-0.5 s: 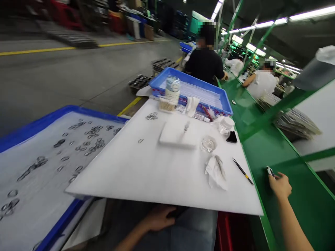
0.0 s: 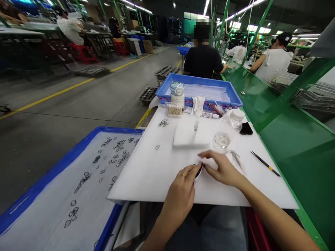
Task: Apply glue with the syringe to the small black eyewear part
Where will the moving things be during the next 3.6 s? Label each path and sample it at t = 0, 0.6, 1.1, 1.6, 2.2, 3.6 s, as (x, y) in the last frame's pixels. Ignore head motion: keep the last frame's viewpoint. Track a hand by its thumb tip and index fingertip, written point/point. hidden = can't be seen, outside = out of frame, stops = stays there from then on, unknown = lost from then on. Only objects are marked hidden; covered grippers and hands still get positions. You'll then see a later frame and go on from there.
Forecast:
black and white eyewear part: (199, 172) (212, 181) (211, 178) (210, 178) (211, 178) (211, 184)
clear glue syringe: (196, 127) (216, 136) (239, 168) (235, 168) (236, 171) (197, 127)
left hand: (192, 183)/(203, 164) (213, 189)/(212, 172) (212, 181)/(213, 174) (211, 181)/(213, 176) (212, 180)/(213, 175) (211, 189)/(212, 174)
right hand: (205, 160)/(200, 153) (207, 140)/(202, 137) (269, 159)/(237, 179) (265, 161)/(235, 179) (259, 161)/(236, 182) (207, 117)/(199, 128)

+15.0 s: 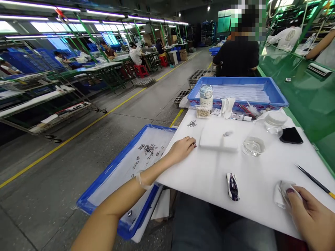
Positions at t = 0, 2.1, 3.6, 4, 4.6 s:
crumpled white wiping cloth: (284, 194) (313, 149) hidden outside (318, 157)
black and white eyewear part: hidden outside outside outside (300, 156)
left hand: (195, 146)/(197, 145) (187, 147)/(189, 143) (186, 147)/(187, 143) (183, 147)/(183, 145) (185, 149)/(187, 148)
right hand: (289, 193)/(287, 191) (304, 128)/(309, 131) unknown

